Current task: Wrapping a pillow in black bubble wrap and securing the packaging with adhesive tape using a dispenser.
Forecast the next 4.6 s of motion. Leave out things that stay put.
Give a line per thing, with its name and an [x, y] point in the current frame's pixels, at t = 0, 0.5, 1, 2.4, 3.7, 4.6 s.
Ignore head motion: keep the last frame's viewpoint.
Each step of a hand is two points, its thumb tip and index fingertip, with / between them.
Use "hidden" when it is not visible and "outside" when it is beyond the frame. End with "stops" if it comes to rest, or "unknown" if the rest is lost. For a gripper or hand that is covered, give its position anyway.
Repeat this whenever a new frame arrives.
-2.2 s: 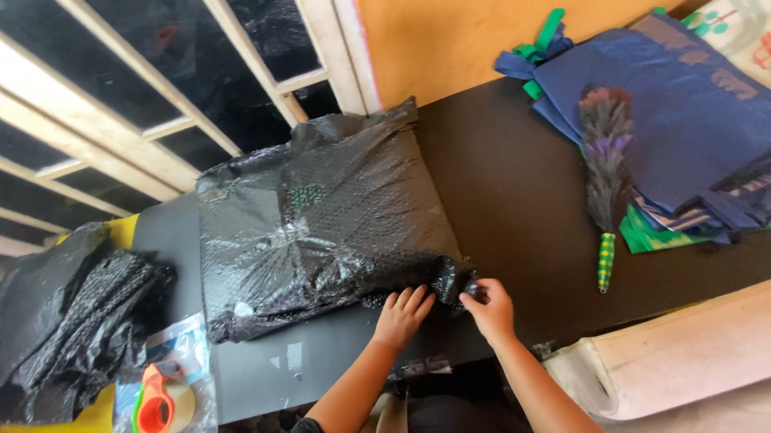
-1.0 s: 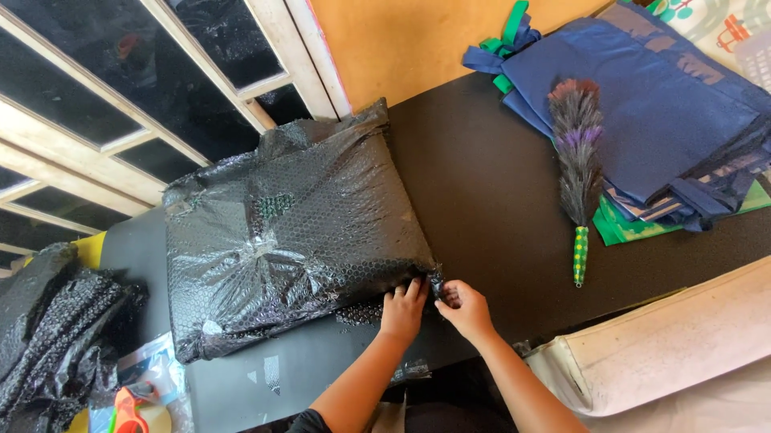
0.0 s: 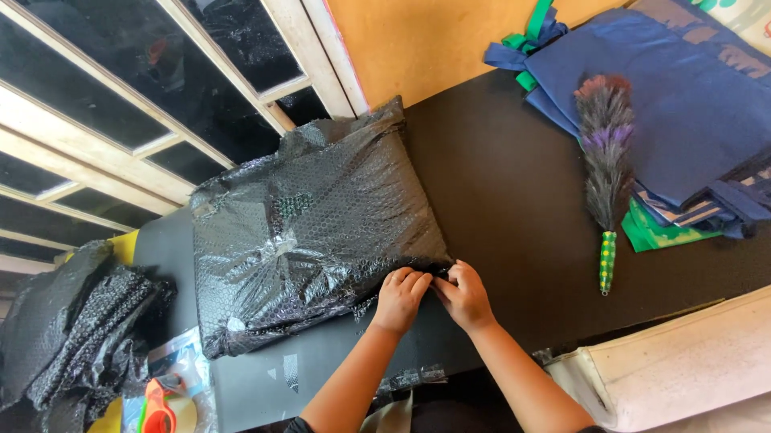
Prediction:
left hand: [426, 281]/[429, 279] [382, 297]/[381, 293] [360, 294]/[354, 296] [398, 271]/[393, 250] stops
right hand: [434, 277]/[435, 280] [435, 271]/[437, 272] [431, 265]/[447, 245] [454, 261]/[462, 249] [447, 379]/[447, 376] [439, 389]/[445, 392]

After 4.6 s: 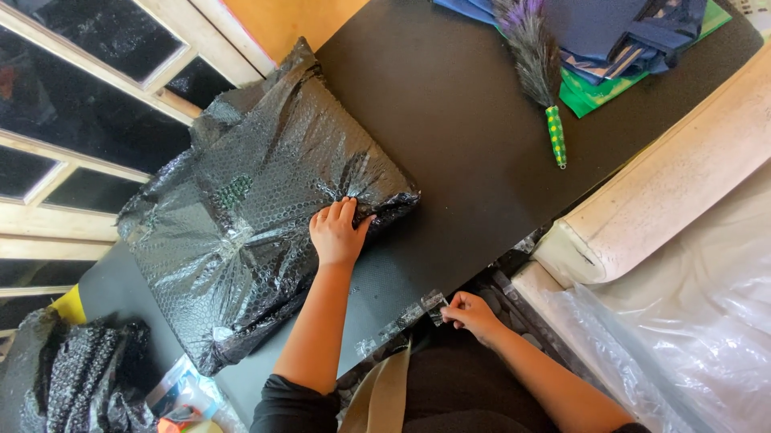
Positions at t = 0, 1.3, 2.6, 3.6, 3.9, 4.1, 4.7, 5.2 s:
pillow wrapped in black bubble wrap: [265, 214] [266, 214] [269, 214] [263, 213] [263, 213] [260, 216] [285, 281] [262, 303]
strip of clear tape: [438, 315] [376, 218] [379, 211] hidden hidden hidden hidden hidden
left hand: [370, 216]/[353, 200] [368, 220]/[351, 202] [368, 217]/[351, 209] [330, 297]/[324, 289] [336, 340]/[333, 333] [324, 329]/[328, 321] [295, 354]/[275, 392] [242, 398]/[235, 406]
right hand: [444, 313]/[451, 313] [380, 223]/[391, 220] [389, 217]/[411, 222] [430, 179]/[441, 186] [374, 150]/[393, 135] [349, 172]/[356, 170] [388, 220]/[399, 217] [357, 217]/[372, 219]

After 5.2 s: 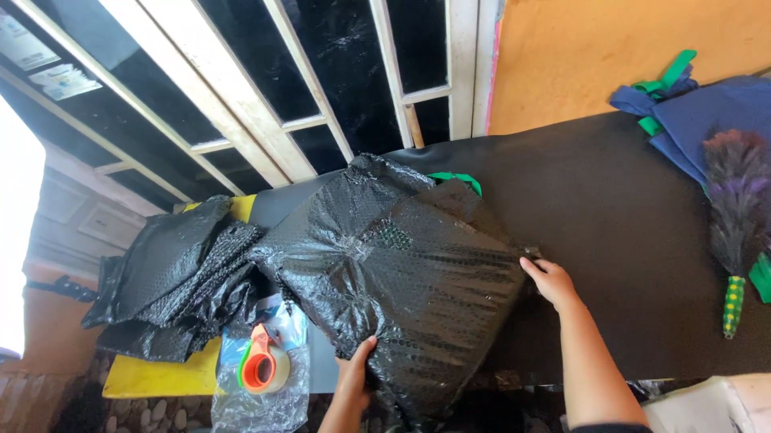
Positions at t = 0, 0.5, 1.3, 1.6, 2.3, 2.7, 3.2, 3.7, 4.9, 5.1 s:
pillow wrapped in black bubble wrap: [400, 283] [475, 293] [429, 253] [427, 259] [429, 263] [425, 260] [423, 258] [425, 261] stops
left hand: [372, 338]/[344, 344] [386, 298]/[367, 302] [317, 345]/[343, 337] [321, 344]/[311, 342] [318, 333]/[300, 321] [384, 354]/[411, 331] [400, 355]/[409, 340] [388, 344]/[392, 334] [415, 359]/[411, 357] [420, 359]/[420, 352]
right hand: [522, 261]/[526, 272] [597, 387]/[593, 398] [336, 366]/[328, 340] [429, 309]/[424, 297] [562, 287]/[578, 278] [494, 373]/[466, 364] [470, 368]/[466, 362] [452, 363]/[441, 346] [445, 259]/[442, 250] [441, 253]/[447, 256]

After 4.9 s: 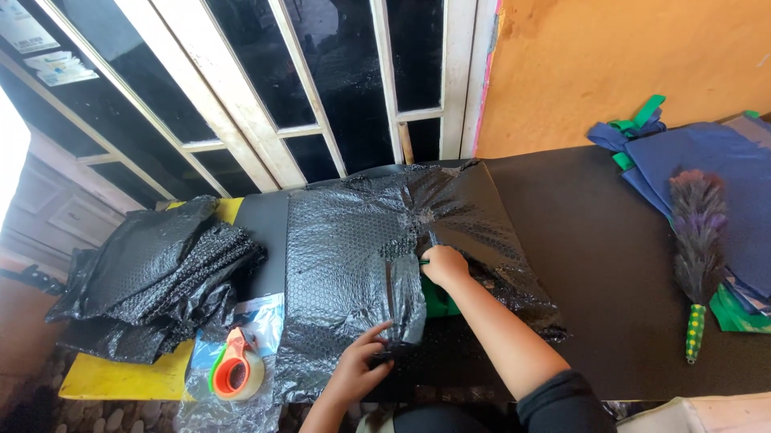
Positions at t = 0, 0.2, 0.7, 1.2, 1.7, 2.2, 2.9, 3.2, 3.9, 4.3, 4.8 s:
left hand: [390, 362]/[386, 360] [396, 364]/[396, 358] [395, 351]/[396, 347] [395, 351]/[397, 346] [399, 359]/[393, 354] [389, 369]/[392, 353] [388, 365]/[389, 352] [394, 377]/[400, 368] [425, 352]/[408, 320] [426, 331]/[415, 307] [434, 351]/[423, 310]
right hand: [426, 268]/[423, 259] [422, 262]/[428, 265] [459, 316]/[461, 282] [519, 273]/[517, 268] [461, 347]/[452, 350] [436, 345]/[425, 313] [425, 301]/[419, 286] [436, 314]/[428, 311] [416, 328]/[425, 329] [425, 325]/[432, 324] [430, 325]/[444, 329]

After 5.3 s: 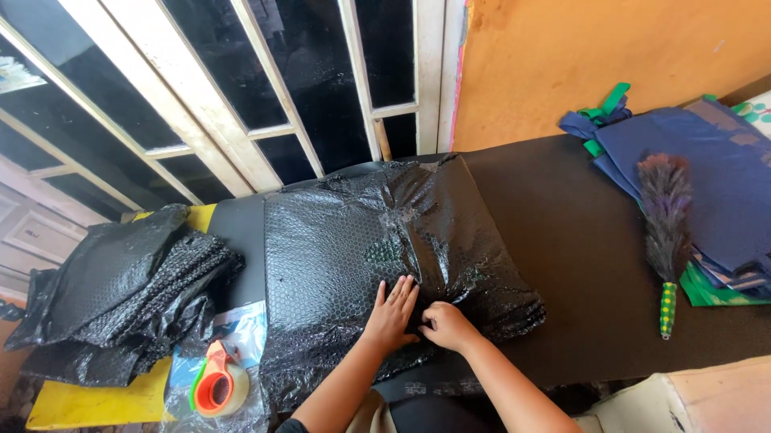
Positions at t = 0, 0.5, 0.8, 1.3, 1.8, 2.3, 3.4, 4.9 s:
left hand: [416, 341]/[418, 286] [418, 321]/[415, 297] [410, 308]/[415, 293] [413, 324]/[422, 311] [394, 355]/[399, 338] [403, 344]/[412, 317] [405, 350]/[405, 343] [404, 344]/[411, 320]
right hand: [421, 327]/[426, 325] [428, 293]/[422, 286] [424, 295]/[412, 280] [426, 298]/[423, 291] [416, 314]/[428, 313] [420, 311]/[428, 315] [414, 331]/[417, 317] [486, 400]/[493, 395]

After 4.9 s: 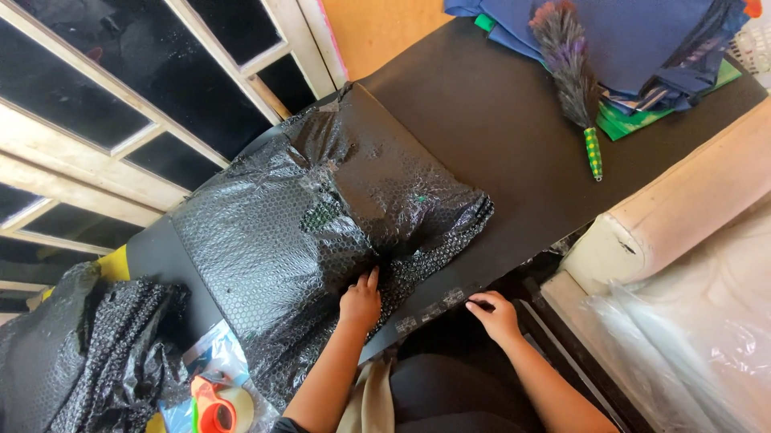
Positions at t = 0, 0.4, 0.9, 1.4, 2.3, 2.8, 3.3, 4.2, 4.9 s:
pillow wrapped in black bubble wrap: [328, 235] [328, 235] [332, 236] [332, 233] [337, 217] [336, 217] [334, 215] [320, 224] [319, 226]
strip of clear tape: [457, 296] [457, 296] [464, 302] [397, 272] [374, 268] [370, 259] hidden hidden hidden
left hand: [377, 292]/[374, 268] [377, 294]/[374, 268] [383, 292]/[374, 264] [388, 303]/[374, 272] [365, 289]/[366, 277] [372, 283]/[362, 275] [355, 264]/[351, 264] [344, 266]/[361, 241] [349, 269]/[365, 245]
right hand: [466, 305]/[470, 298] [463, 306]/[468, 301] [467, 306]/[466, 305] [416, 285]/[403, 272] [389, 276]/[378, 269] [374, 256]/[378, 257] [374, 253]/[369, 246] [470, 304]/[474, 296] [462, 316]/[462, 314]

